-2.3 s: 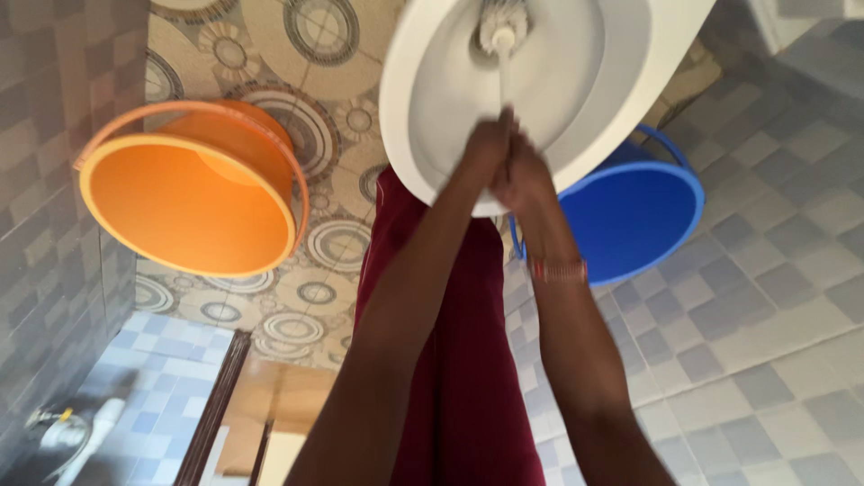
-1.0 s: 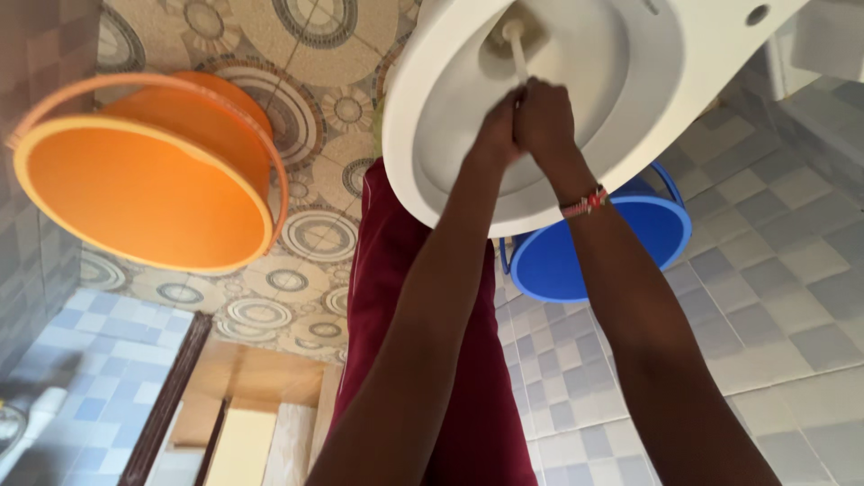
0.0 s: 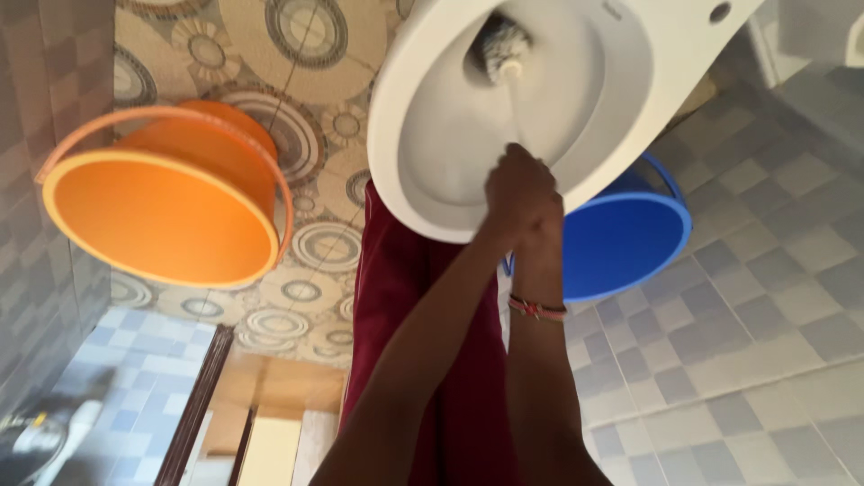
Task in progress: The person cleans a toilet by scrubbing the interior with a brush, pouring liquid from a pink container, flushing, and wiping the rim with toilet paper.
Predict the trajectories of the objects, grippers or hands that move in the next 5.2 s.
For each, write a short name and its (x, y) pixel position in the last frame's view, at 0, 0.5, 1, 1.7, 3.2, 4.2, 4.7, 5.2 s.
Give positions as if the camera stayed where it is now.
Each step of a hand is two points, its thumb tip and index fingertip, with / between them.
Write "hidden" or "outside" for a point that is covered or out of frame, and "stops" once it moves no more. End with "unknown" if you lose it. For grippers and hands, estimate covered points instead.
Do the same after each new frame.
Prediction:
white toilet brush: (516, 105) (514, 64) (499, 72) (518, 78) (505, 198) (485, 168) (506, 115) (518, 75)
left hand: (542, 163)/(520, 166) (534, 120)/(543, 114) (483, 104)/(500, 98) (535, 118)/(524, 136) (582, 217)/(578, 205) (547, 227)/(543, 217) (513, 219)/(507, 214) (563, 153)/(559, 146)
right hand: (521, 147)/(508, 152) (508, 108)/(524, 91) (484, 104)/(494, 110) (529, 119)/(524, 117) (654, 219)/(627, 260) (609, 254)/(574, 269) (539, 233)/(514, 235) (596, 152)/(556, 181)

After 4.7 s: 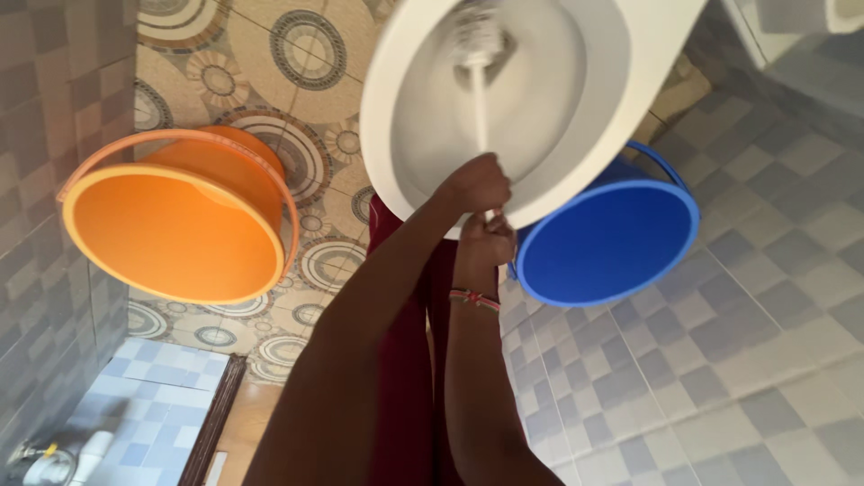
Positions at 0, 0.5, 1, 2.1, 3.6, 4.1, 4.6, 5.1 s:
white toilet brush: (481, 113) (479, 69) (468, 128) (497, 92) (470, 212) (522, 188) (721, 167) outside
left hand: (498, 213)/(491, 209) (534, 141)/(529, 134) (519, 197)/(511, 194) (517, 124)/(522, 153) (496, 248)/(502, 253) (536, 223)/(542, 247) (570, 249)/(568, 231) (615, 269)/(610, 253)
right hand: (524, 224)/(499, 228) (558, 132)/(524, 165) (515, 245)/(516, 202) (524, 138)/(520, 152) (495, 276)/(484, 284) (539, 258)/(523, 264) (698, 306)/(682, 295) outside

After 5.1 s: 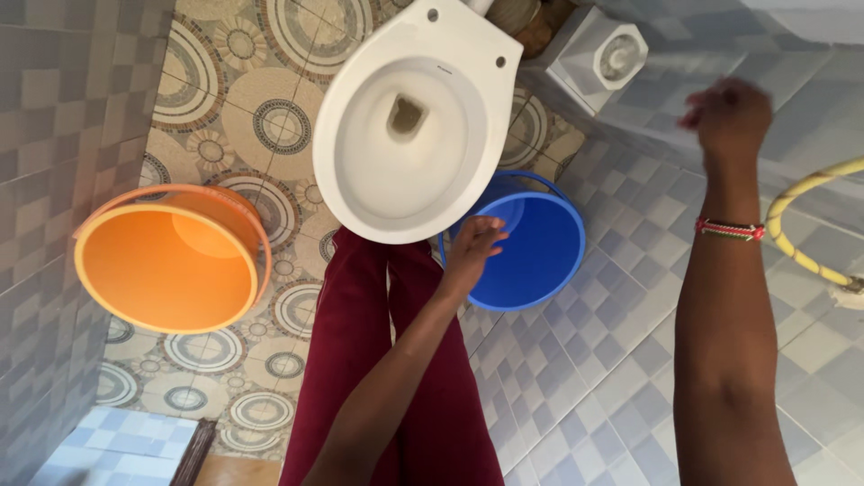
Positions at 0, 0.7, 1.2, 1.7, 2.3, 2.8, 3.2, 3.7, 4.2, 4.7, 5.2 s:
piece of white toilet paper: hidden hidden outside outside outside outside outside outside outside (457, 145) (535, 91)
left hand: (496, 225)/(499, 224) (426, 260)/(435, 261) (395, 272)/(405, 267) (405, 266)/(415, 261) (366, 287)/(323, 266) (189, 199)/(170, 175) (126, 86)/(121, 65) outside outside outside (247, 178)/(256, 168)
right hand: (705, 97)/(700, 98) outside outside outside (578, 304)/(612, 276) (219, 69)/(242, 17) outside (431, 30)/(427, 9) outside (455, 173)/(473, 148) (546, 99)/(554, 105)

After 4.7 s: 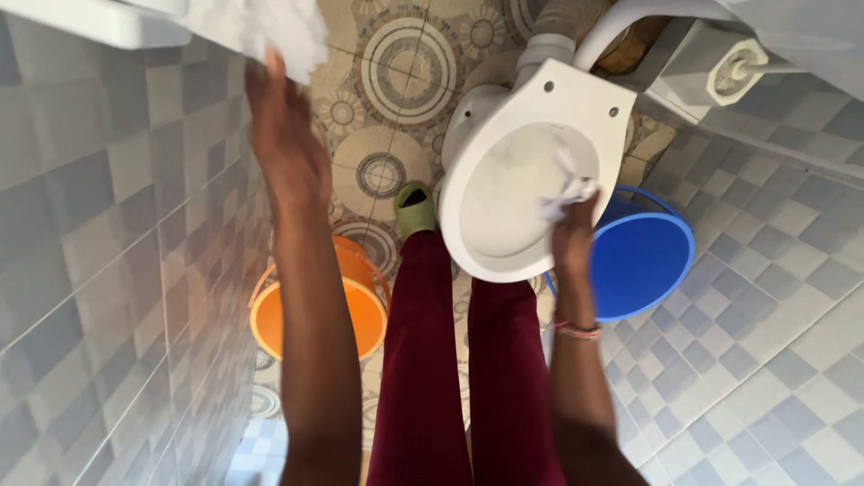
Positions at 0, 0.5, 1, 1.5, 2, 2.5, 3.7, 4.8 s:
piece of white toilet paper: (570, 186) (620, 107) (499, 95) (545, 136) (565, 199) (416, 208) (503, 288) (452, 246)
left hand: (272, 72)/(254, 59) (396, 235)/(393, 222) (421, 243)/(420, 228) (428, 262)/(430, 250) (473, 274)/(476, 264) (421, 281)/(424, 270) (495, 294)/(496, 285) (453, 299)/(453, 290)
right hand: (558, 201)/(574, 177) (628, 108)/(635, 111) (526, 110)/(513, 101) (555, 146)/(533, 138) (582, 206)/(573, 201) (426, 216)/(420, 210) (513, 291)/(509, 280) (459, 238)/(452, 236)

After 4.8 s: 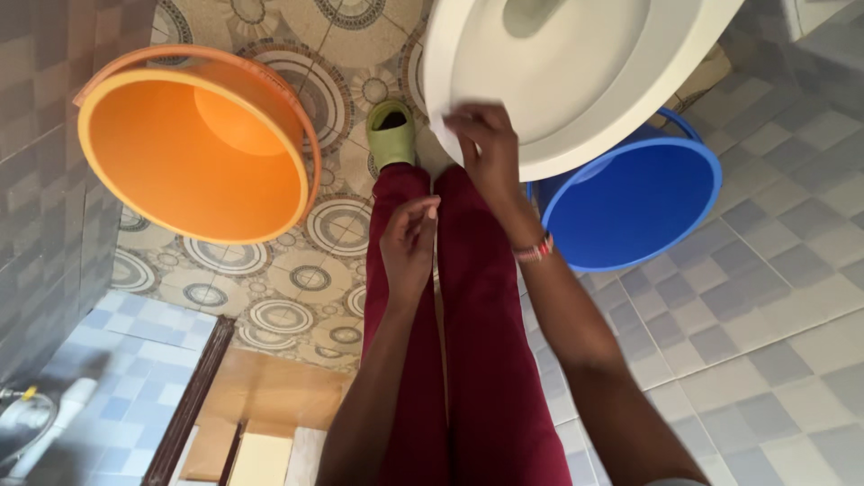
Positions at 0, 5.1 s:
left hand: (432, 215)/(434, 203) (453, 187)/(455, 173)

